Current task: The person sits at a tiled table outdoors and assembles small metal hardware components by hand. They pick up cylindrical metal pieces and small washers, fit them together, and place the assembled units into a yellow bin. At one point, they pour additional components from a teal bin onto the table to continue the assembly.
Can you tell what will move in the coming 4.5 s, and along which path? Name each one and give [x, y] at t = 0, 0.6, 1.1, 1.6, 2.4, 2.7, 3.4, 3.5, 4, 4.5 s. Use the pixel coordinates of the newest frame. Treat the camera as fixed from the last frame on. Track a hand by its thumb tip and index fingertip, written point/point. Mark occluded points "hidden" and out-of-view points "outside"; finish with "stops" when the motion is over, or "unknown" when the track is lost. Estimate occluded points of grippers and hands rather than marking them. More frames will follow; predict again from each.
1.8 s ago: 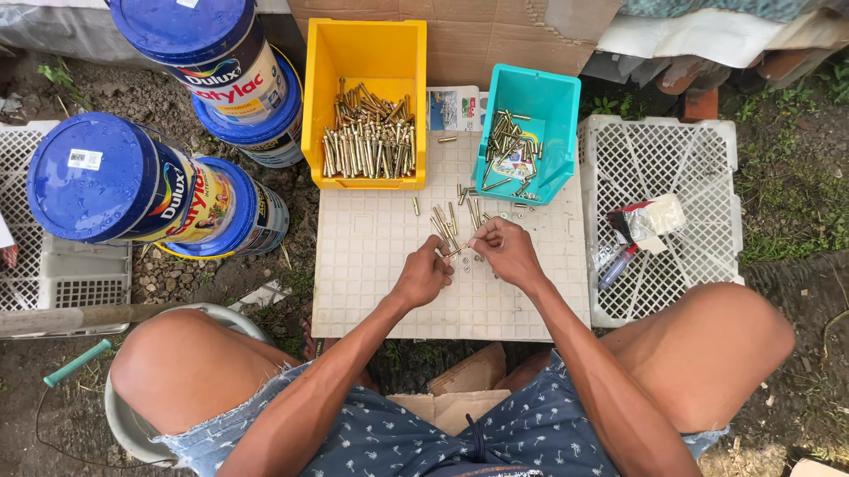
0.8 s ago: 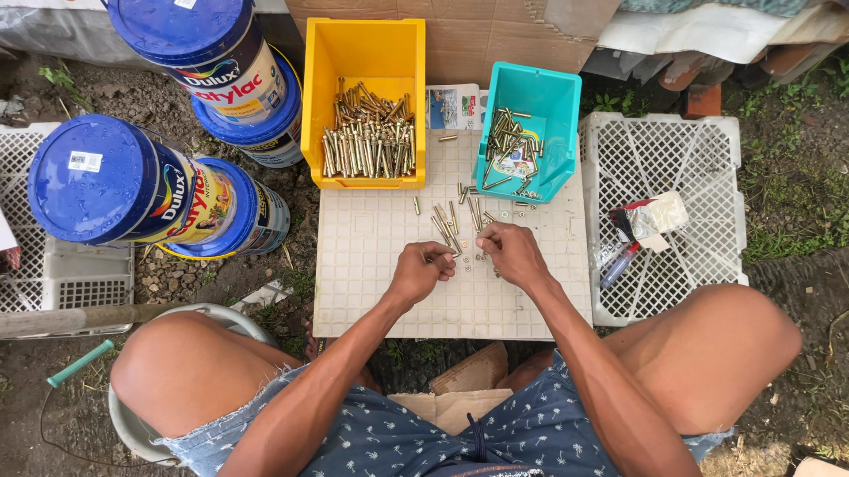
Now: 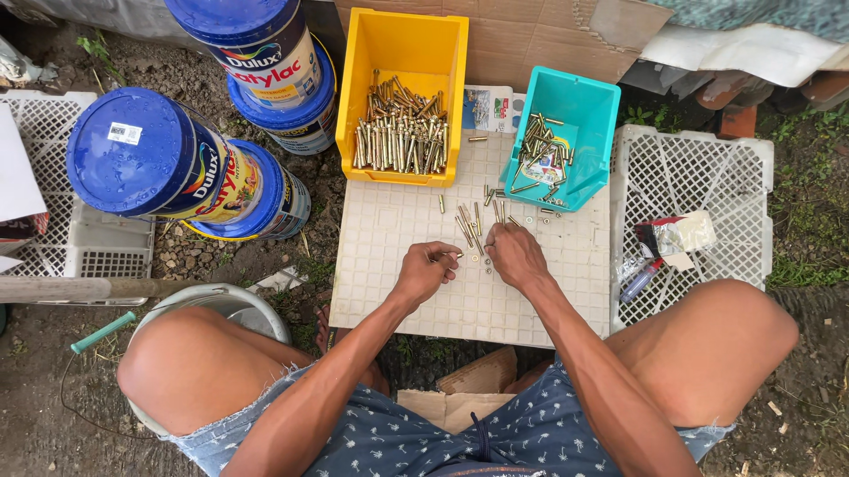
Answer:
brass anchor bolt: [450, 254] [470, 253] [479, 254] [470, 250] [478, 253] [479, 253] [480, 254] [481, 255] [479, 253] [482, 243]
left hand: [454, 257]/[459, 253] [473, 253]/[475, 253] [489, 252]/[488, 251] [476, 243]/[478, 247] [479, 246]/[481, 251] [474, 249]/[479, 254] [471, 254]/[478, 253] [473, 253]/[480, 252] [474, 249]/[479, 249] [468, 234]/[475, 251]
right hand: [491, 249]/[493, 244] [480, 259]/[483, 251] [485, 267]/[496, 239] [513, 269]/[508, 260] [489, 260]/[485, 249] [492, 259]/[487, 249] [494, 248]/[492, 262] [494, 247]/[492, 265] [488, 268]/[493, 243] [495, 246]/[501, 252]

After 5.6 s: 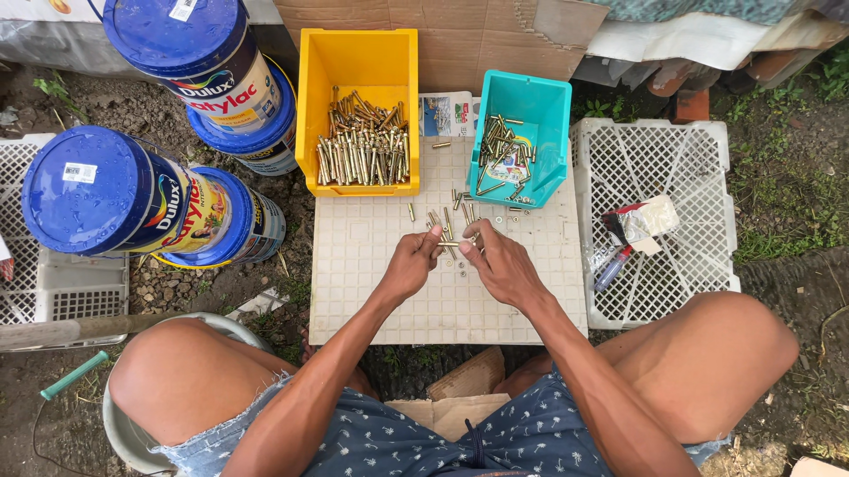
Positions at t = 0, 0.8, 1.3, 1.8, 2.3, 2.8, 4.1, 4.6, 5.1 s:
left hand: [439, 225]/[436, 257] [441, 229]/[437, 256] [439, 231]/[433, 251] [438, 233]/[432, 251] [446, 234]/[451, 254] [450, 237]/[452, 252] [457, 244]/[453, 263] [456, 256]/[454, 264] [456, 257]/[450, 260]
right hand: [463, 242]/[468, 239] [457, 251]/[467, 256] [462, 245]/[470, 244] [463, 241]/[471, 246] [471, 233]/[476, 256] [477, 229]/[480, 259] stops

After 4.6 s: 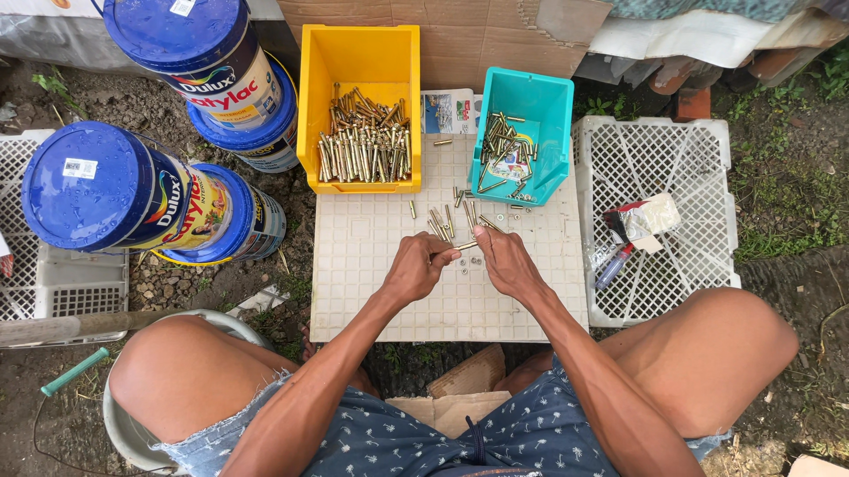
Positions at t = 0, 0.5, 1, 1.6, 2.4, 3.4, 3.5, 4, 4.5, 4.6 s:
brass anchor bolt: [464, 246] [462, 248] [458, 251] [403, 172] [400, 146] hidden hidden hidden hidden hidden
left hand: [458, 253]/[456, 262] [458, 254]/[451, 258] [450, 257]/[444, 255] [397, 183]/[409, 196] [407, 158]/[406, 173] [433, 240]/[432, 241] [433, 254]/[432, 257] [426, 270]/[425, 272] [446, 257]/[447, 239] [451, 260]/[457, 254]
right hand: [479, 224]/[488, 254] [478, 225]/[488, 257] [477, 228]/[487, 261] [468, 258]/[473, 268] [473, 262]/[479, 273] [492, 257]/[491, 253] [482, 262]/[481, 257] [457, 256]/[463, 255] [475, 254]/[478, 253] [478, 256]/[482, 255]

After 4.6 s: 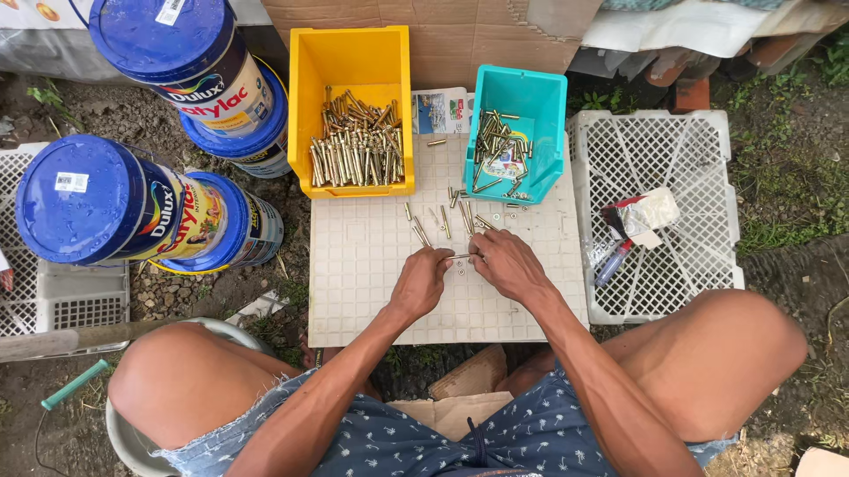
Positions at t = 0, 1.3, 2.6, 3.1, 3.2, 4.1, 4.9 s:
brass anchor bolt: [459, 256] [433, 244] [455, 251] [451, 257] [451, 260] [440, 247] [432, 245]
brass anchor sleeve: hidden [500, 278] [475, 240] [469, 249] [468, 254] [497, 263] [497, 263]
left hand: [448, 260]/[454, 254] [419, 256]/[423, 250] [438, 263]/[442, 257] [437, 262]/[445, 257] [436, 261]/[446, 255] [432, 257]/[439, 257] [426, 256]/[429, 255]
right hand: [475, 256]/[479, 255] [508, 282]/[504, 277] [476, 244]/[483, 233] [466, 254]/[469, 250] [464, 260]/[466, 254] [507, 242]/[503, 241] [525, 237]/[537, 201]

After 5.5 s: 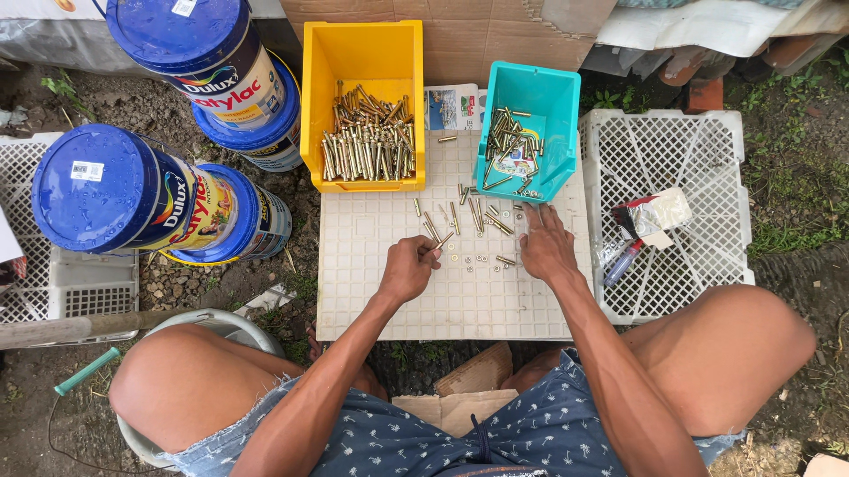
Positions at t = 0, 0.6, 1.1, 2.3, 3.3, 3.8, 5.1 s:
teal plastic bin: [528, 133] [523, 124] [523, 124] [536, 104] stops
right hand: [524, 236]/[524, 206] [496, 223]/[513, 202] [513, 216]/[516, 199] [555, 181]/[557, 156] [501, 207]/[487, 184] [483, 214]/[467, 199] [483, 252]/[485, 245]

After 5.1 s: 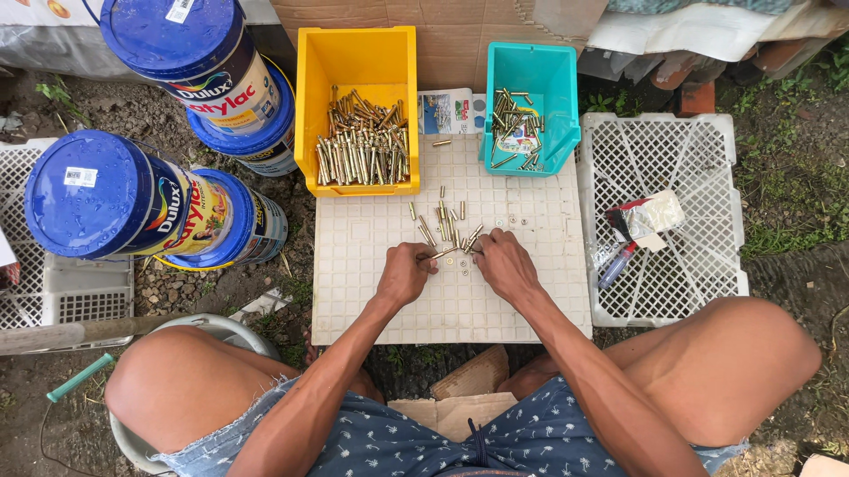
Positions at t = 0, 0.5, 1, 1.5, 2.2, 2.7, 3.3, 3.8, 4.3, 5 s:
brass anchor bolt: [442, 253] [452, 252] [453, 263] [430, 268] [429, 265] [434, 261] [433, 253] [429, 258] [429, 262] [436, 260]
brass anchor sleeve: [474, 248] [464, 241] [456, 259] [430, 268] [426, 270] [429, 271] hidden hidden hidden hidden
short brass spacer tube: hidden hidden hidden hidden hidden [463, 238] [444, 245] [430, 258] stops
left hand: [432, 262]/[435, 257] [446, 266]/[449, 260] [450, 262]/[457, 252] [443, 253]/[445, 258] [433, 254]/[440, 259] [438, 258]/[442, 260] [442, 246]/[447, 250] [441, 248]/[445, 255] [438, 254]/[445, 261] [446, 252]/[453, 259]
right hand: [479, 256]/[480, 249] [470, 240]/[471, 228] [463, 251]/[465, 247] [462, 255]/[457, 251] [452, 251]/[455, 255] [449, 248]/[446, 242] [445, 241]/[441, 243] [484, 233]/[479, 232] [499, 242]/[495, 239] [503, 274]/[500, 273]

